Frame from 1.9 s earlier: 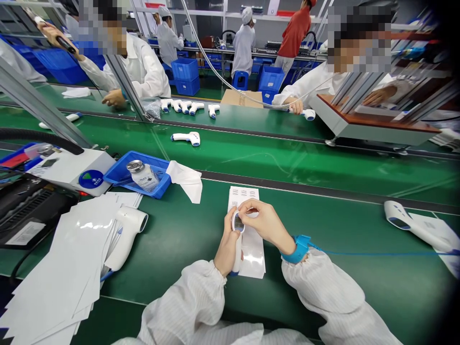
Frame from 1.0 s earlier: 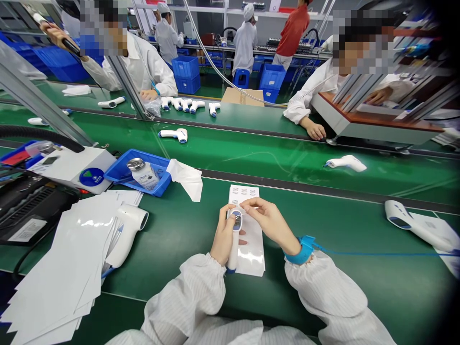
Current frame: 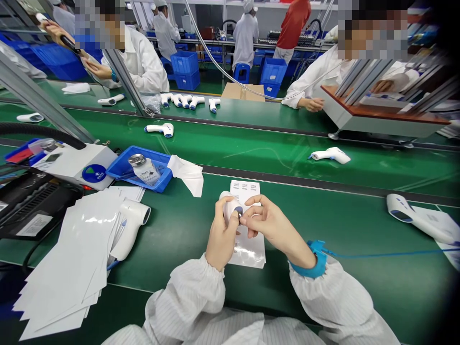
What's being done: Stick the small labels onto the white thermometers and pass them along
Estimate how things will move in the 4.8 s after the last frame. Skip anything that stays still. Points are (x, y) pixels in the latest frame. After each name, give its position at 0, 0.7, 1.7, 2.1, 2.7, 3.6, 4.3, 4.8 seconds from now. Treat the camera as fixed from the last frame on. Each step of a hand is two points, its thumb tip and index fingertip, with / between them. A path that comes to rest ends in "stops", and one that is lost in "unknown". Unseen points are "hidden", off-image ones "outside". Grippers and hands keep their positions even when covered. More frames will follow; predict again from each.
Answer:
white infrared thermometer: (231, 211) (238, 230) (196, 135) stops
white infrared thermometer: (331, 154) (331, 154) (331, 154) (305, 148) (222, 210) stops
left hand: (235, 211)/(233, 200) (247, 240)/(240, 200) (241, 213)/(243, 201) (227, 211)/(230, 206) (230, 202)/(210, 185) (233, 204)/(221, 188) (233, 202)/(221, 185) (231, 202)/(220, 184)
right hand: (240, 219)/(246, 208) (243, 205)/(243, 206) (252, 150)/(257, 148) (292, 154)/(304, 150) (226, 251)/(223, 233) (239, 206)/(235, 209) (237, 208)/(237, 209) (238, 219)/(237, 222)

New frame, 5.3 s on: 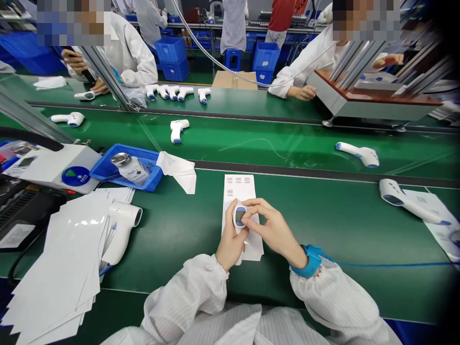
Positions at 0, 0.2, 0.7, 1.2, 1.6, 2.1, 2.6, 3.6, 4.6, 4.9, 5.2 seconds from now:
white infrared thermometer: (239, 225) (240, 225) (242, 224) (242, 226) (242, 227) (241, 227) (241, 226) (246, 227) (234, 210) (235, 214) (234, 229)
left hand: (251, 223)/(236, 201) (249, 225)/(237, 200) (248, 228)/(237, 199) (247, 225)/(235, 200) (240, 221)/(235, 200) (242, 222)/(236, 201) (242, 223)/(235, 201) (243, 214)/(239, 200) (236, 215)/(230, 198) (236, 215)/(232, 200) (246, 237)/(236, 198)
right hand: (244, 218)/(245, 221) (244, 215)/(245, 218) (245, 210)/(245, 213) (244, 211)/(245, 213) (244, 209)/(245, 213) (244, 209)/(245, 212) (244, 209)/(245, 211) (242, 211)/(241, 200) (245, 214)/(248, 219) (246, 211)/(253, 207) (238, 213)/(238, 203)

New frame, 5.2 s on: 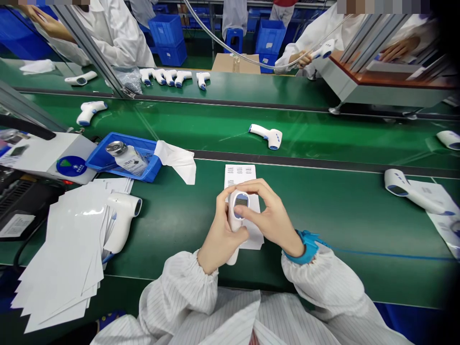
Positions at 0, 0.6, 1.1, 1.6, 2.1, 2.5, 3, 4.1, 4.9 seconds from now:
white infrared thermometer: (236, 218) (238, 144) (77, 94) stops
white infrared thermometer: (267, 135) (267, 135) (244, 124) (207, 195) (215, 174) (215, 173) (237, 211) (238, 214) (238, 216)
left hand: (247, 227)/(237, 188) (237, 194)/(226, 174) (201, 187)/(205, 178) (221, 187)/(203, 169) (227, 172)/(214, 155) (229, 173)/(216, 153) (249, 213)/(235, 189) (248, 216)/(235, 189) (242, 213)/(233, 189)
right hand: (239, 203)/(239, 192) (235, 163)/(236, 157) (251, 143)/(256, 131) (237, 179)/(233, 179) (232, 178)/(229, 180) (234, 197)/(233, 198) (245, 201)/(244, 203) (243, 198)/(243, 199) (243, 197)/(242, 199)

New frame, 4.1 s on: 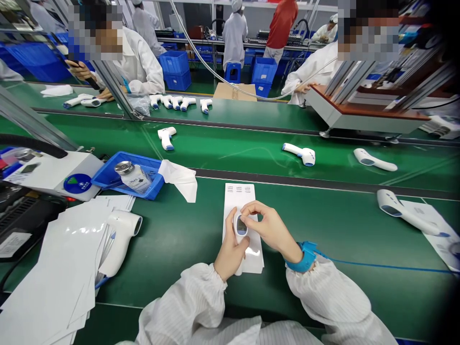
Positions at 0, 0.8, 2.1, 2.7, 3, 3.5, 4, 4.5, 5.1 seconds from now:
white infrared thermometer: (240, 236) (240, 238) (234, 236) (216, 130) stops
white infrared thermometer: (300, 153) (300, 153) (300, 153) (249, 144) (246, 153) (226, 241) (231, 235) (216, 225) (220, 224)
white infrared thermometer: (374, 160) (374, 160) (374, 160) (374, 160) (374, 160) (317, 152) (300, 173) (312, 211) (312, 211)
left hand: (249, 236)/(236, 208) (243, 233)/(234, 208) (237, 233)/(229, 207) (209, 211)/(206, 197) (205, 199)/(207, 189) (237, 232)/(222, 209) (240, 221)/(223, 205) (225, 215)/(209, 198) (229, 219)/(216, 200)
right hand: (244, 218)/(243, 220) (244, 217)/(242, 219) (246, 206)/(244, 211) (243, 147)/(251, 142) (251, 162)/(254, 153) (305, 161)/(313, 154) (298, 186)/(303, 185) (254, 233)/(249, 227) (232, 227)/(231, 230)

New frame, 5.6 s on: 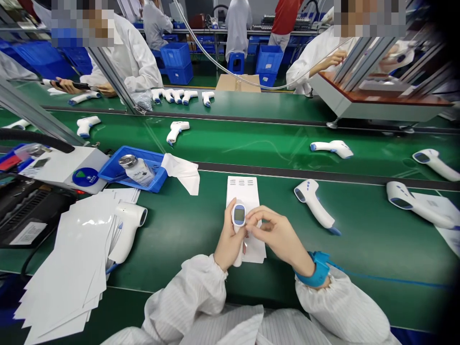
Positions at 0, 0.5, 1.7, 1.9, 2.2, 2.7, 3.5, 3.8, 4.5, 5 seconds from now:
left hand: (249, 219)/(234, 199) (252, 228)/(239, 203) (246, 223)/(237, 204) (245, 223)/(237, 204) (244, 223)/(238, 204) (243, 223)/(235, 204) (245, 222)/(237, 203) (245, 222)/(236, 204) (246, 222)/(238, 204) (243, 216)/(244, 206)
right hand: (248, 227)/(250, 231) (248, 213)/(248, 215) (247, 211)/(248, 213) (247, 211)/(248, 213) (245, 212)/(247, 211) (253, 202)/(249, 207) (248, 211)/(253, 207) (248, 212)/(252, 207) (249, 211)/(253, 207) (249, 213)/(249, 211)

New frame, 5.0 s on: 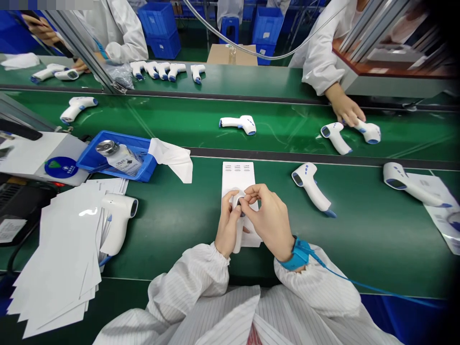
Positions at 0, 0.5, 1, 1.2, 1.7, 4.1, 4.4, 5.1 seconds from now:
white infrared thermometer: (238, 217) (230, 195) (229, 196) (233, 214) (235, 212) (198, 118) stops
white infrared thermometer: (239, 124) (239, 124) (239, 124) (239, 124) (239, 124) hidden hidden (211, 230)
white infrared thermometer: (368, 131) (368, 131) (368, 131) (368, 131) (368, 131) (295, 112) (341, 174) (353, 196)
left hand: (239, 203)/(240, 193) (230, 198)/(229, 187) (230, 198)/(227, 188) (238, 202)/(228, 185) (245, 223)/(234, 184) unknown
right hand: (245, 200)/(246, 198) (238, 208)/(243, 196) (237, 209)/(245, 192) (241, 205)/(248, 187) (233, 198)/(233, 190) (291, 119)/(295, 117) (349, 169)/(332, 160) (236, 227)/(228, 227)

